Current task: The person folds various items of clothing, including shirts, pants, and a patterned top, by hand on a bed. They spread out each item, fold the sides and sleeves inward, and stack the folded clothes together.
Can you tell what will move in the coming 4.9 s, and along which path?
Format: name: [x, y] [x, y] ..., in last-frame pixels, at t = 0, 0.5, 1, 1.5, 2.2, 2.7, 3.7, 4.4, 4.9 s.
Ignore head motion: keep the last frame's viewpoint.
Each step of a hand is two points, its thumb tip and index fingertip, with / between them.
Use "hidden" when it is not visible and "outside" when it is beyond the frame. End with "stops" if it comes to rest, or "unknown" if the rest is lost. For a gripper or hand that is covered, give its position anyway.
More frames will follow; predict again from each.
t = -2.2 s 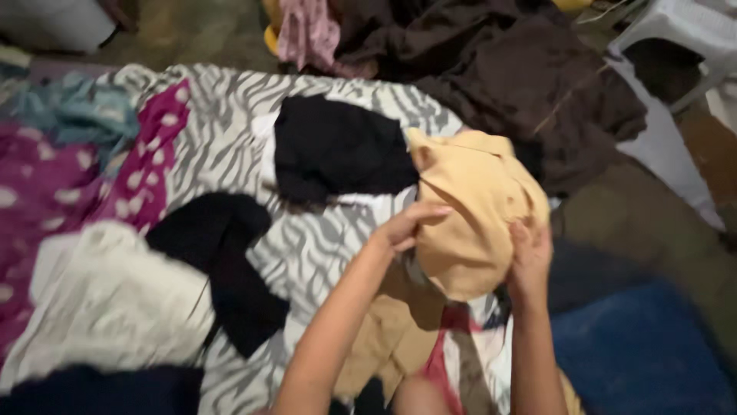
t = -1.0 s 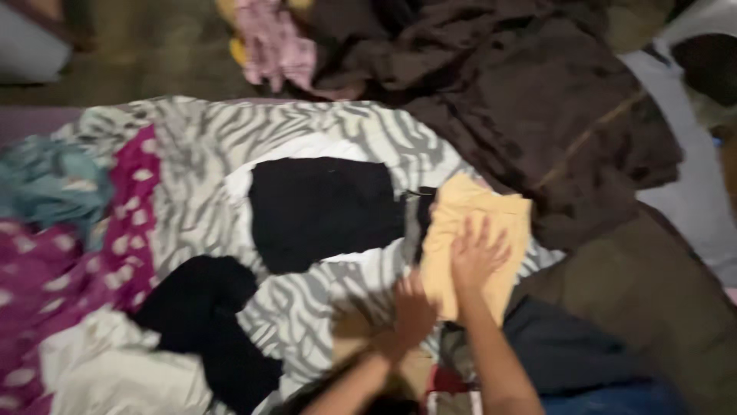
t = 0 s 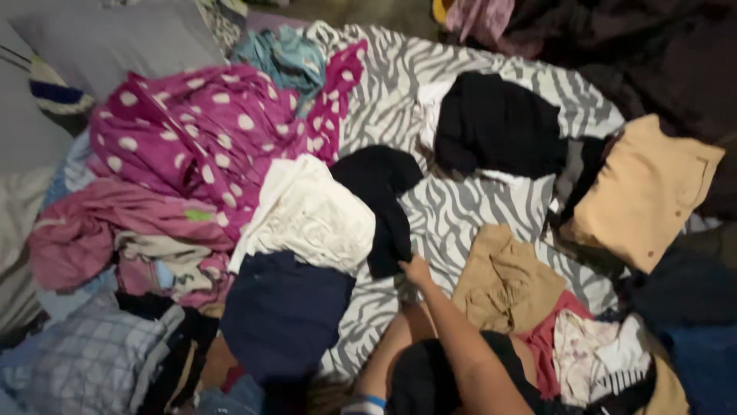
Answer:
black knit top: [380, 202] [380, 202] [451, 241] [529, 246] [452, 341] [450, 250] [454, 237] [492, 222] [497, 193]
left hand: [426, 345]/[417, 323] [395, 258]/[371, 222] [399, 246]/[384, 215] [394, 205]/[373, 169] [330, 329]/[333, 305] [362, 213]/[366, 204] [397, 239]/[383, 247] [367, 167]/[360, 160] [370, 154]/[368, 149]
right hand: [393, 257]/[404, 249] [426, 235]/[417, 231] [504, 272]/[489, 229] outside outside/[660, 388] [580, 249]/[573, 240] [540, 268]/[537, 271] [681, 235]/[673, 235] [662, 231]/[659, 246]

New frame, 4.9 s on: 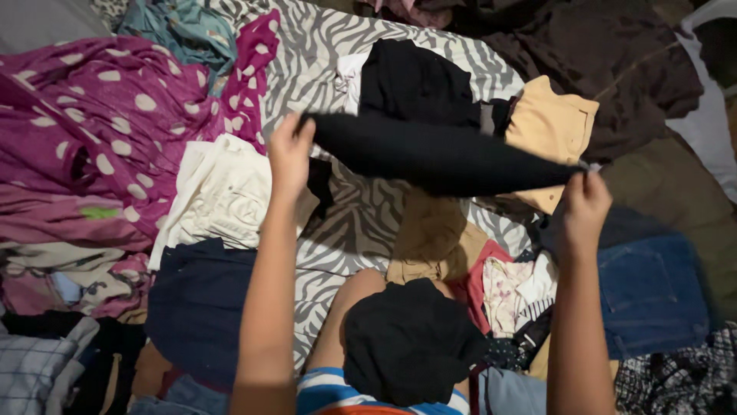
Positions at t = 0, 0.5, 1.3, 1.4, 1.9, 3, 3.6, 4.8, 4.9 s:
black knit top: [435, 157] [401, 226] [395, 220] [394, 220] [405, 214] [350, 228] [207, 346] outside outside
left hand: [310, 125]/[307, 121] [313, 231]/[308, 230] [383, 242]/[390, 215] [382, 240]/[388, 214] [396, 222]/[395, 194] [274, 298]/[274, 273] outside [315, 309]/[306, 298] [337, 291]/[329, 283]
right hand: [572, 177]/[571, 190] [507, 241]/[502, 245] [445, 209]/[455, 197] [443, 213]/[453, 200] [434, 206]/[443, 202] [367, 269]/[348, 257] outside/[241, 399] [370, 295]/[365, 285] [384, 289]/[379, 279]

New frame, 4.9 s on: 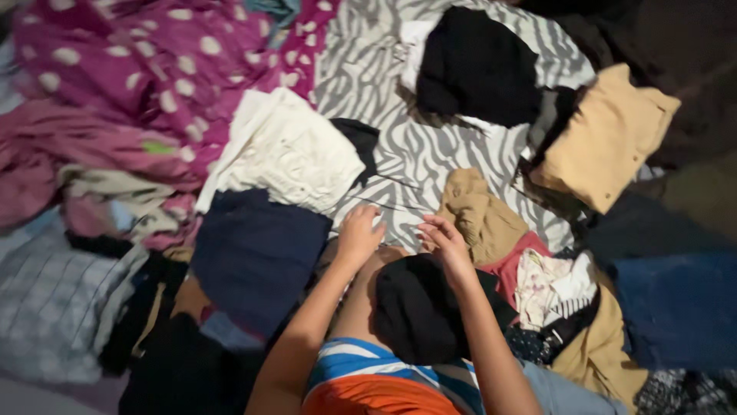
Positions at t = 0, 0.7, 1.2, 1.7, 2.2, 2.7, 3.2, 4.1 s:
dark grey T-shirt: [359, 143] [354, 130] [354, 128] [453, 135] [468, 158] [473, 143] [436, 180] [447, 160]
left hand: [383, 223]/[376, 214] [376, 152]/[373, 146] [381, 149]/[371, 145] [445, 126]/[437, 124] [459, 121]/[450, 124] [335, 125]/[335, 142] [394, 209]/[383, 194] [349, 130]/[353, 135]
right hand: [430, 227]/[426, 218] [425, 223]/[421, 219] [426, 217]/[422, 212] [451, 185]/[460, 175] [526, 179]/[529, 167] [604, 217]/[611, 209] [513, 225]/[516, 216] [578, 204]/[578, 185]

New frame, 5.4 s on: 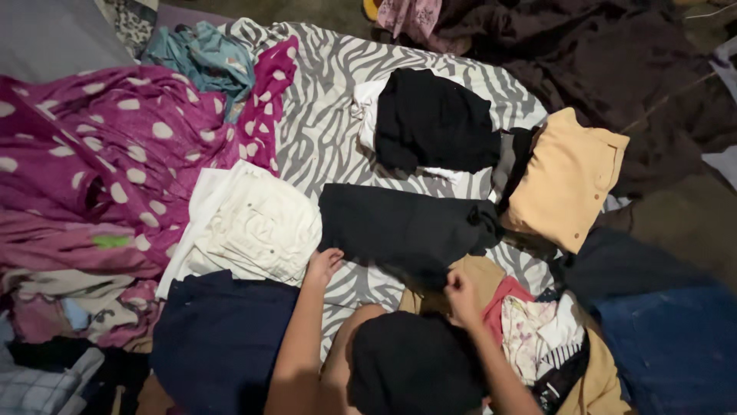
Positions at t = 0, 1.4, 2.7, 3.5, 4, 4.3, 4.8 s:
dark grey T-shirt: [405, 231] [423, 196] [399, 247] [397, 247] [399, 253] [392, 258] [396, 254]
left hand: [349, 255]/[329, 241] [263, 201]/[287, 173] [332, 202]/[335, 194] [332, 197]/[337, 191] [331, 247]/[334, 236] [351, 248]/[353, 241] [335, 233]/[342, 222]
right hand: [446, 287]/[450, 284] [673, 304]/[690, 271] [456, 194]/[467, 181] [459, 196]/[459, 188] [461, 251]/[468, 244] [448, 213]/[459, 212] [485, 271]/[475, 263]

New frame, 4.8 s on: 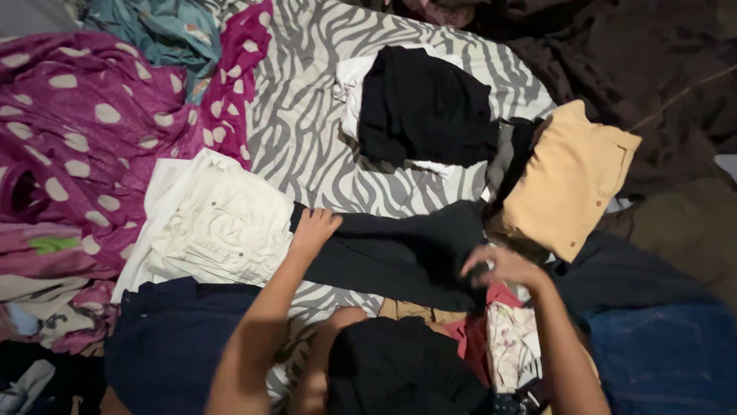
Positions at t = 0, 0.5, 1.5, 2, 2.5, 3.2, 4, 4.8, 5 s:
dark grey T-shirt: [391, 254] [395, 253] [329, 252] [308, 240] [361, 250] [713, 164] [644, 216] stops
tan textured top: [417, 311] [417, 311] [417, 311] [417, 311] [417, 311] [417, 311] [485, 277] hidden hidden
left hand: [327, 227]/[334, 216] [354, 255]/[351, 249] [311, 231]/[303, 231] [334, 265]/[318, 270] [366, 260]/[354, 257] [545, 209]/[545, 168] [407, 266]/[397, 248] [392, 236]/[372, 196] [411, 237]/[416, 211]
right hand: [484, 277]/[474, 268] [461, 247]/[478, 248] [335, 271]/[328, 241] [356, 228]/[362, 198] [397, 252]/[394, 249] [583, 214]/[605, 206] [467, 274]/[501, 269] [532, 293]/[523, 291] [629, 356]/[595, 329]

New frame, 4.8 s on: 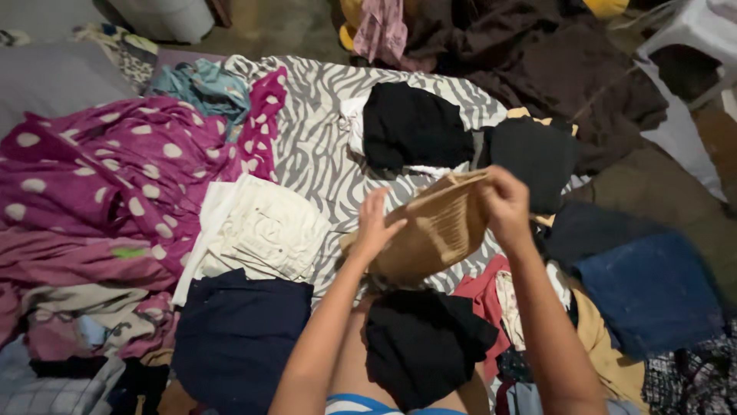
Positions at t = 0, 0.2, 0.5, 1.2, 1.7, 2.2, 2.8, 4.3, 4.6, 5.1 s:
tan textured top: [432, 231] [456, 228] [493, 213] [446, 147] [436, 246] [403, 237] [408, 242] [418, 168] [422, 238] [402, 233]
left hand: [390, 216]/[371, 187] [406, 220]/[407, 202] [428, 252]/[422, 220] [245, 136]/[236, 127] [266, 246]/[270, 242] [324, 269]/[320, 276] [333, 247]/[338, 255] [259, 174]/[256, 164] [286, 247]/[287, 251] [284, 233]/[283, 238]
right hand: [477, 185]/[474, 189] [513, 164]/[500, 165] [589, 149]/[568, 153] [654, 147]/[669, 131] [634, 176]/[629, 171] [470, 226]/[472, 219] [464, 233]/[471, 232] [550, 192]/[553, 179] [526, 271]/[525, 263] [492, 217]/[495, 216]

